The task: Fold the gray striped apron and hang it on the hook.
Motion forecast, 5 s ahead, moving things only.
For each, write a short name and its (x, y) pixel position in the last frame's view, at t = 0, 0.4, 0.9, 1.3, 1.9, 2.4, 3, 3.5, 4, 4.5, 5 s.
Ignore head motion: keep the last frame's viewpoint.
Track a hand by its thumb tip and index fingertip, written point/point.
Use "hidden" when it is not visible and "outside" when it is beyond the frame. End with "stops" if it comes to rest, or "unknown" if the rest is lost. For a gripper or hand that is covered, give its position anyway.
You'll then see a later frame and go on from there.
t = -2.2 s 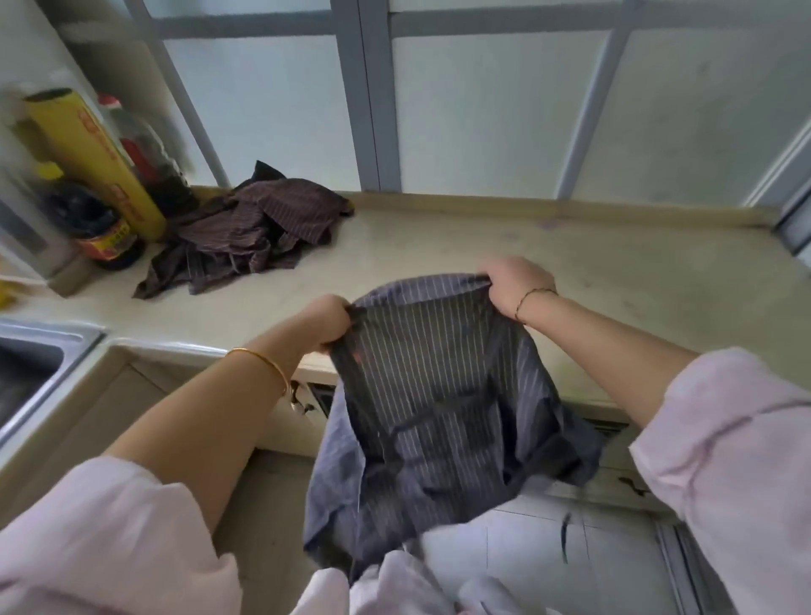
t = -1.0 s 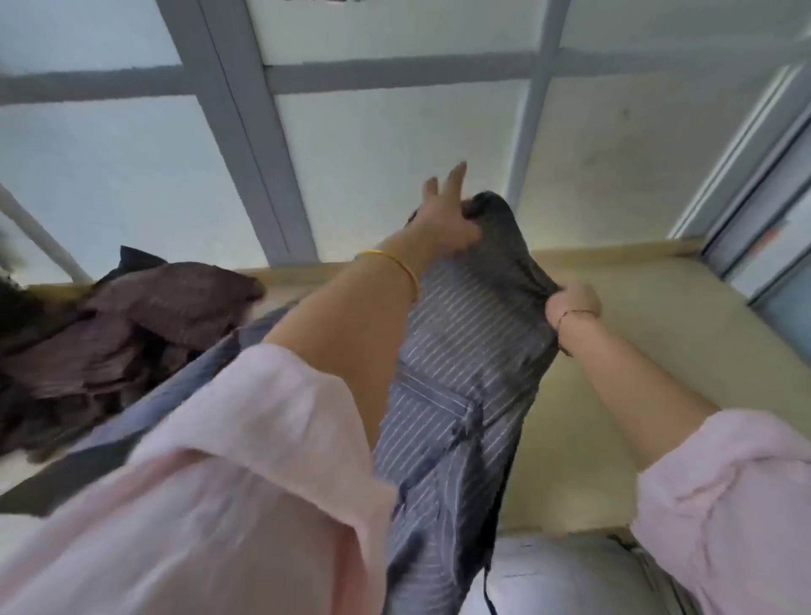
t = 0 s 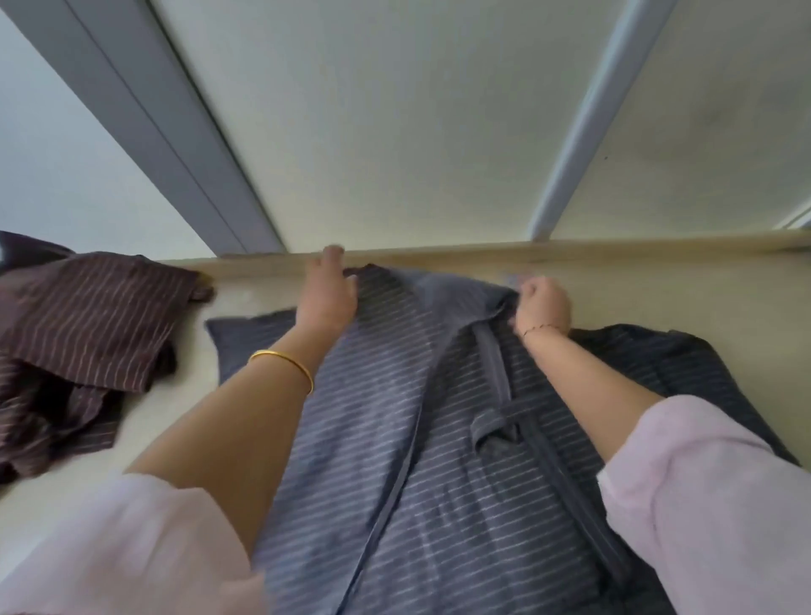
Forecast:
gray striped apron: (463, 450) (462, 454) (452, 452) (455, 453) (447, 459) (438, 469) (439, 520) (449, 539) (464, 559) (464, 525) (456, 531)
left hand: (345, 280)/(343, 260) (351, 338)/(329, 319) (359, 345)/(355, 352) (305, 343)/(283, 317) (293, 361)/(295, 358) (317, 327)/(305, 310) outside outside (461, 611)/(454, 614) outside/(473, 599) outside/(400, 564)
right hand: (528, 286)/(519, 290) (445, 328)/(450, 319) (517, 257)/(508, 247) (455, 321)/(449, 307) (427, 378)/(419, 373) (416, 344)/(402, 343) (605, 576)/(583, 573) outside (699, 574)/(682, 533) outside/(521, 588) (563, 602)/(569, 605)

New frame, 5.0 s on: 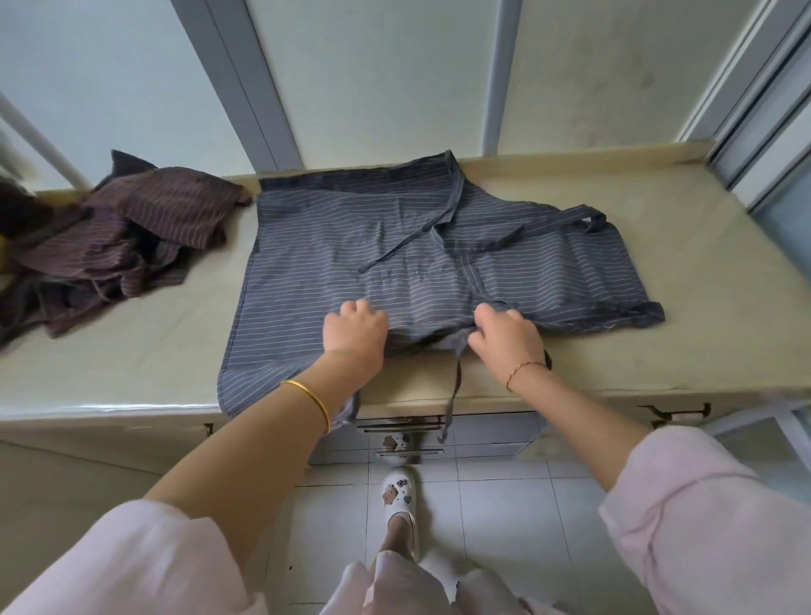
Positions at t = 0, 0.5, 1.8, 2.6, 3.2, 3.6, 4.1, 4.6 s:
gray striped apron: (408, 279) (418, 301) (411, 287) (405, 271) (401, 286) (402, 286) (405, 278) (411, 276)
left hand: (367, 344)/(374, 313) (282, 387)/(290, 367) (350, 251)/(346, 254) (342, 205)/(345, 208) (329, 209)/(331, 202) (334, 209)/(338, 197) (358, 221)/(354, 219) (363, 213)/(356, 202)
right hand: (479, 326)/(483, 327) (530, 341)/(522, 351) (449, 232)/(478, 253) (500, 136)/(504, 121) (410, 196)/(411, 195) (391, 200)/(400, 198) (386, 228)/(393, 215) (436, 205)/(430, 196)

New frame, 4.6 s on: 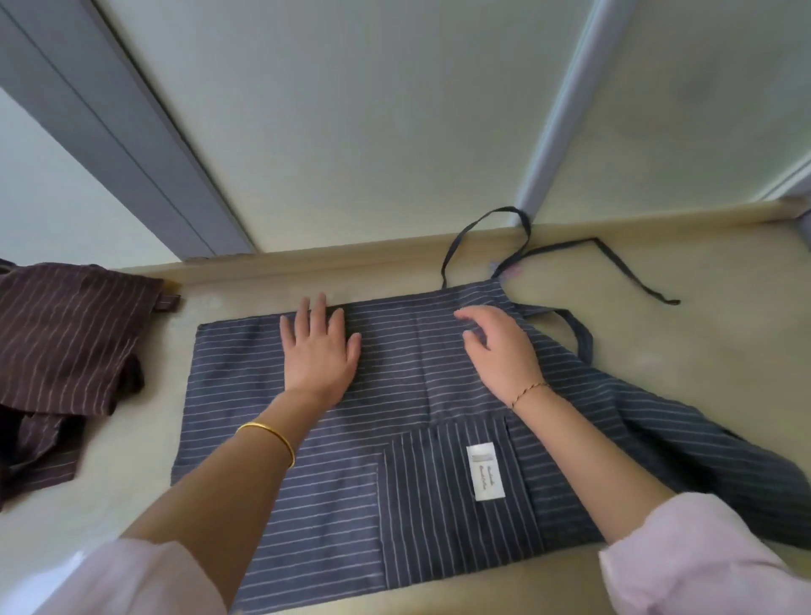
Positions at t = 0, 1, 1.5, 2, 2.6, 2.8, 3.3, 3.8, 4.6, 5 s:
gray striped apron: (437, 437) (461, 436) (489, 444) (491, 468) (472, 447) (463, 433) (492, 438) (476, 434) (469, 427) (468, 431)
left hand: (355, 331)/(342, 304) (569, 374)/(572, 363) (595, 366)/(590, 335) (636, 495)/(627, 484) (559, 360)/(569, 336) (545, 348)/(551, 336) (525, 316)/(527, 325) (545, 308)/(545, 312) (501, 274)/(504, 249) (536, 333)/(511, 296)
right hand: (467, 328)/(455, 307) (640, 406)/(642, 397) (731, 350)/(728, 306) (771, 442)/(783, 448) (682, 346)/(666, 335) (601, 332)/(608, 322) (590, 304)/(599, 295) (571, 347)/(571, 365) (569, 359)/(576, 363) (573, 358)/(581, 361)

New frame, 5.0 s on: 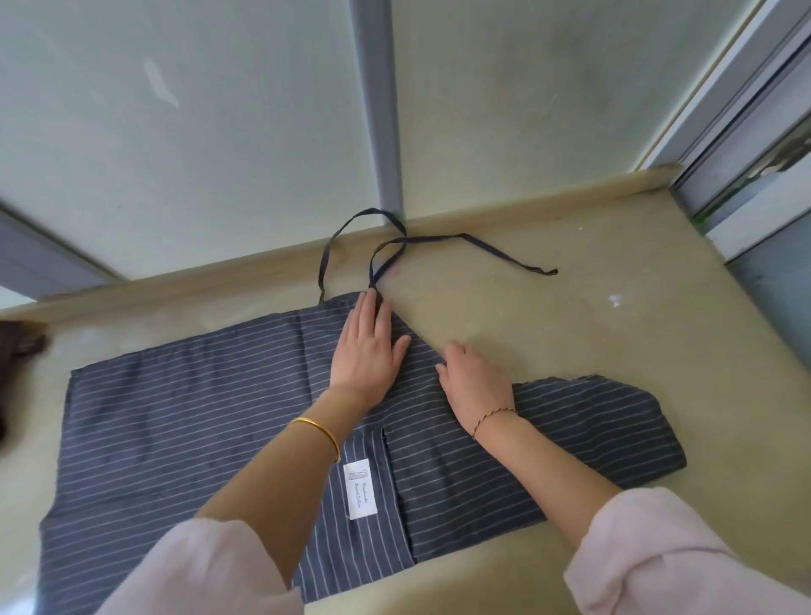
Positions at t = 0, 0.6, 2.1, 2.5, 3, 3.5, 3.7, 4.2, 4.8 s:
gray striped apron: (336, 441) (331, 460) (364, 464) (362, 462) (364, 463) (367, 458) (364, 451) (370, 457) (353, 466)
left hand: (405, 334)/(383, 298) (460, 330)/(446, 297) (608, 416)/(620, 413) (599, 422)/(622, 422) (600, 422)/(615, 421) (607, 376)/(594, 373) (608, 374)/(594, 364) (560, 351)/(549, 354) (504, 422)/(460, 384)
right hand: (437, 355)/(449, 357) (615, 365)/(610, 345) (642, 422)/(611, 397) (630, 387)/(624, 384) (638, 386)/(628, 387) (655, 385)/(654, 402) (645, 410)/(652, 422) (654, 418)/(655, 411) (539, 411)/(536, 373)

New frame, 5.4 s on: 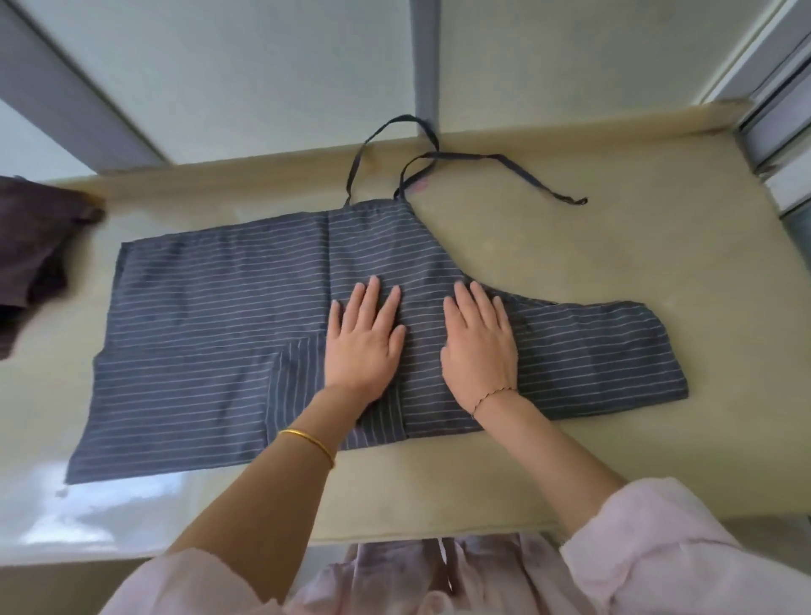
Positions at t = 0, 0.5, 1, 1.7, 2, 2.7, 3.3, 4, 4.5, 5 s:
gray striped apron: (348, 340) (351, 345) (336, 342) (334, 343) (330, 337) (352, 342) (337, 338) (357, 344) (370, 344) (365, 339)
left hand: (398, 322)/(393, 285) (239, 288)/(234, 259) (229, 232)/(224, 222) (226, 242)/(219, 222) (223, 250)/(220, 237) (177, 381)/(196, 366) (324, 385)/(346, 374) (353, 329)/(360, 300) (220, 304)/(211, 272) (134, 318)/(91, 305)
right hand: (442, 329)/(447, 285) (372, 313)/(396, 279) (337, 211)/(338, 203) (342, 214)/(327, 200) (343, 205)/(356, 203) (391, 365)/(393, 350) (436, 550)/(477, 525) (378, 304)/(396, 269) (378, 307)/(396, 267) (240, 362)/(265, 311)

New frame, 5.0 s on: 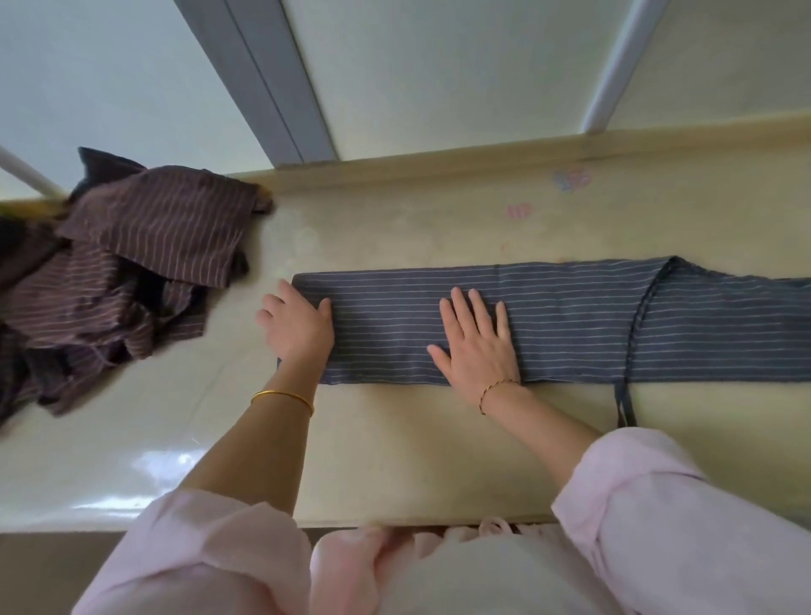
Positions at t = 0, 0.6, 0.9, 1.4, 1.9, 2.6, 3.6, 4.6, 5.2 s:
gray striped apron: (558, 323) (664, 315) (692, 324) (548, 324) (553, 320) (555, 314) (565, 304) stops
left hand: (320, 300)/(281, 287) (611, 197)/(598, 205) (610, 245)/(581, 236) (488, 355)/(463, 361) (532, 256)/(519, 258) (529, 249)/(513, 248) (520, 318)/(496, 343) (535, 324)/(520, 285) (567, 365)/(565, 349)
right hand: (430, 343)/(447, 296) (538, 290)/(557, 277) (757, 326)/(747, 344) (593, 265)/(590, 273) (620, 257)/(649, 267) (623, 238)/(631, 248) (539, 296)/(563, 260) (552, 313)/(555, 278) (583, 315)/(572, 298)

